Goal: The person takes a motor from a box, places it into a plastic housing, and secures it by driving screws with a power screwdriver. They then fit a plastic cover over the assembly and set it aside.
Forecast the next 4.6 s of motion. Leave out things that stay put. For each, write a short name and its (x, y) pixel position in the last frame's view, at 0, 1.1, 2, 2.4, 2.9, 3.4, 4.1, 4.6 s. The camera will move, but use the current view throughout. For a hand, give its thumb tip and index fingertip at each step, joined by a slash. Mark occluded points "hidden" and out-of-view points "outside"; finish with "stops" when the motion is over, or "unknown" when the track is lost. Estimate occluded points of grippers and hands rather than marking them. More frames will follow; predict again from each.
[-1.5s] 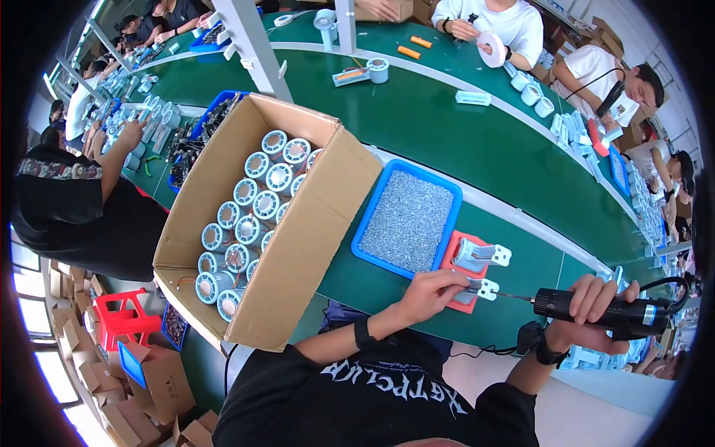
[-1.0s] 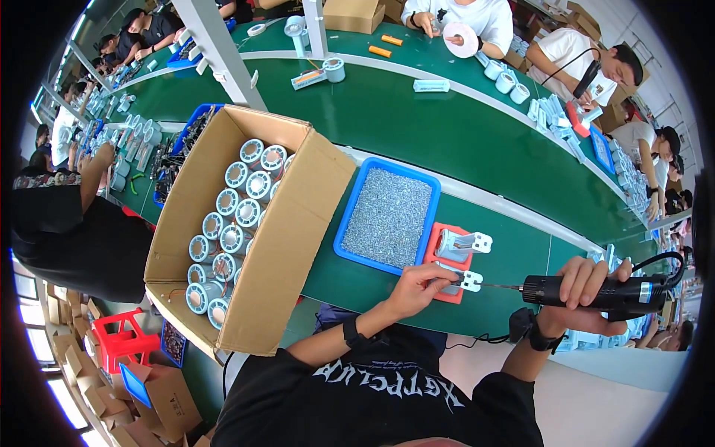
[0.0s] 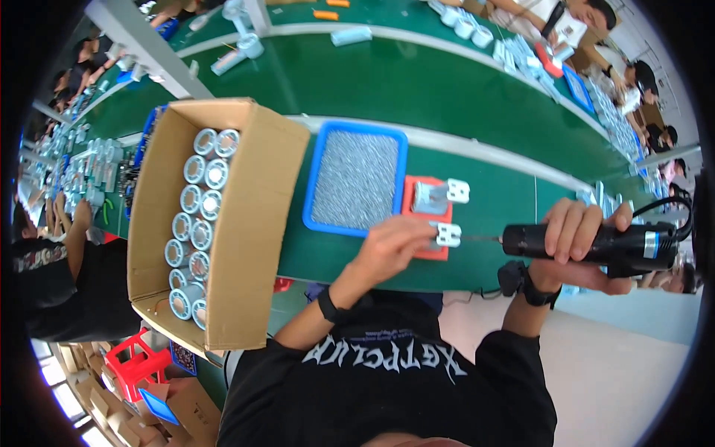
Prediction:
black power screwdriver: (587, 244) (592, 248) (652, 220) (619, 238) (586, 223) (578, 168) (547, 70) (587, 82)
light blue plastic motor housing: (437, 235) (426, 171) (416, 204) stops
light blue plastic motor housing: (439, 196) (439, 196) (439, 196) (439, 196) (439, 196) (397, 196) (321, 133) (375, 102)
left hand: (424, 239)/(430, 232) (405, 184)/(418, 154) (346, 160)/(345, 138) (367, 203)/(370, 198) (383, 221)/(387, 216) (387, 198)/(387, 191) (307, 139)/(308, 130) (353, 102)/(354, 89)
right hand: (625, 298)/(622, 215) (605, 350)/(652, 267) unknown

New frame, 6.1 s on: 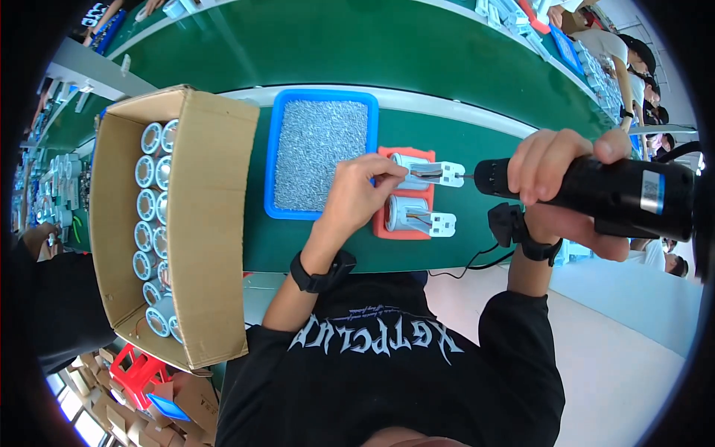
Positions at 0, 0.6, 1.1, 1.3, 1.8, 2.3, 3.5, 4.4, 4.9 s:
black power screwdriver: (581, 188) (605, 240) (595, 237) (599, 235) (594, 217) (623, 224) (624, 231) (603, 236) (596, 214)
light blue plastic motor housing: (425, 173) (435, 155) (440, 148) (440, 148) (437, 150) (428, 139) (423, 147) (421, 136) (421, 136)
left hand: (397, 178)/(399, 170) (394, 157)/(400, 151) (397, 144)/(400, 139) (395, 145)/(398, 139) (390, 144)/(396, 136) (396, 145)/(398, 137) (405, 155)/(413, 139) (325, 148)/(322, 128) (315, 128)/(316, 125)
right hand: (618, 285)/(603, 142) (617, 362)/(678, 271) (641, 354)/(690, 271) (644, 352)/(686, 271) (645, 333)/(663, 250) (658, 334)/(667, 278) (653, 334)/(660, 288) (622, 348)/(637, 277) (623, 331)/(630, 247)

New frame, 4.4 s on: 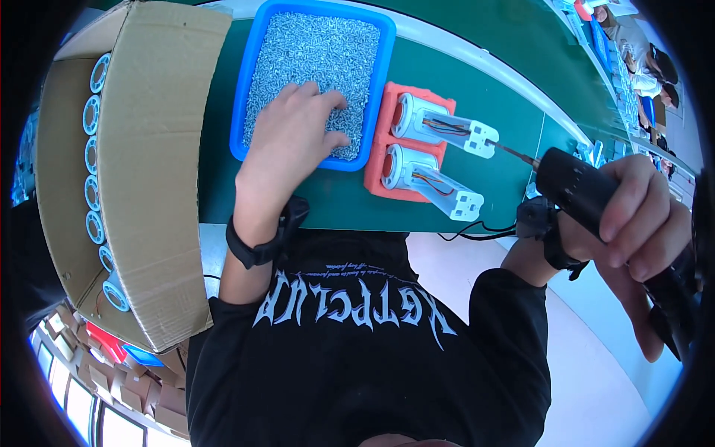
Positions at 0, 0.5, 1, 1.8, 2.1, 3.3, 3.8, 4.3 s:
black power screwdriver: (620, 229) (615, 207) (609, 195) (632, 199) (631, 204) (614, 206) (611, 212) (671, 209)
left hand: (346, 126)/(346, 106) (338, 106)/(339, 102) (423, 116)/(427, 106) (422, 127)/(437, 119) (425, 130)/(441, 119) (420, 141)/(431, 110) (419, 141)/(428, 113) (418, 131)/(429, 97)
right hand: (635, 344)/(653, 269) (637, 325)/(647, 237) (635, 312)/(639, 220) (661, 316)/(675, 246) (659, 322)/(669, 255) (629, 329)/(628, 261) (626, 321)/(629, 261) unknown

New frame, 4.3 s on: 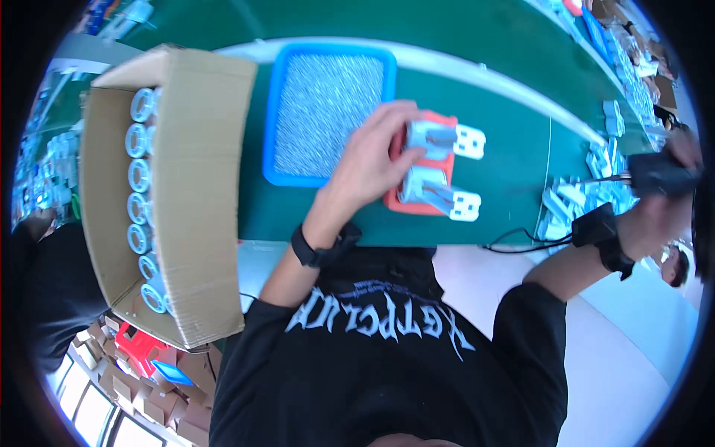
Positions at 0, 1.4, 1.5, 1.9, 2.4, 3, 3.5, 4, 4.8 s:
black power screwdriver: (670, 179) (476, 138) stops
light blue plastic motor housing: (436, 193) outside outside outside outside stops
light blue plastic motor housing: (441, 140) outside outside outside outside stops
left hand: (420, 152)/(424, 121) outside outside outside outside (303, 301)/(299, 292) (304, 286)/(302, 270) (307, 269)/(306, 262) (313, 290)/(311, 280)

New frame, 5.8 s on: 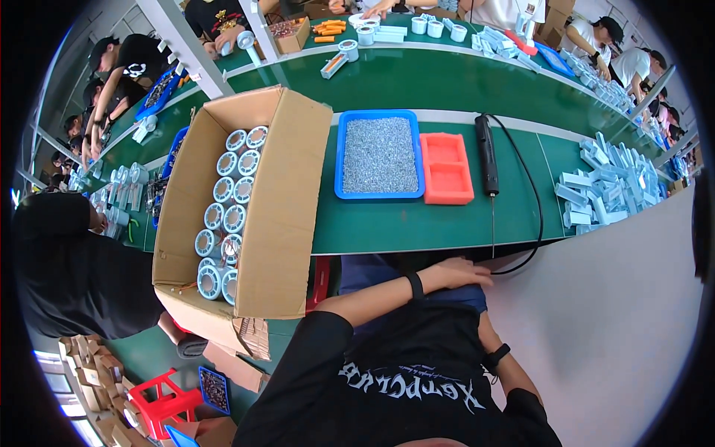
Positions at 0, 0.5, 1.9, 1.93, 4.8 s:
small white earbud case: hidden (482, 330) (452, 214) (451, 212) (466, 267)
left hand: (467, 280)/(478, 282) (456, 284)/(474, 290) (455, 209)/(460, 191) (460, 210)/(462, 192) (469, 276)/(481, 258)
right hand: (461, 315)/(469, 293) (486, 330)/(479, 323) (429, 238)/(454, 228) (430, 239)/(457, 227) unknown

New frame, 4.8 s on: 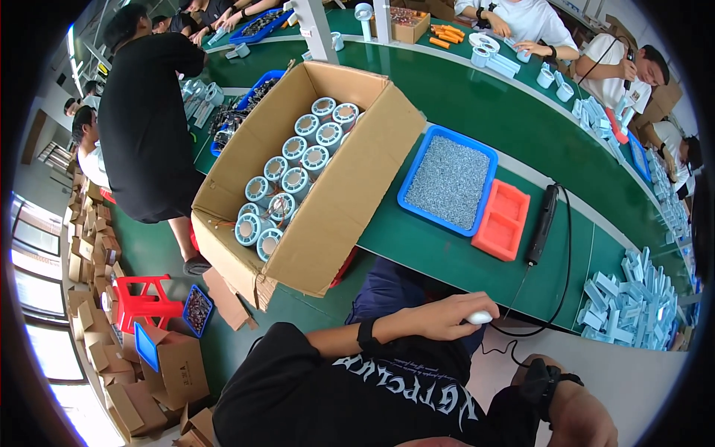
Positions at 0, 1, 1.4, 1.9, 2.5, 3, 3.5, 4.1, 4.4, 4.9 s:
small white earbud case: (479, 317) (474, 376) (470, 376) hidden hidden hidden hidden hidden hidden hidden
left hand: (477, 326)/(495, 316) (450, 272)/(458, 263) (447, 265)/(453, 259) (447, 267)/(453, 261) (448, 264)/(451, 259) (449, 265)/(454, 259) (445, 258)/(448, 255) (440, 258)/(444, 254) (446, 252)/(451, 251) (459, 213)/(459, 200)

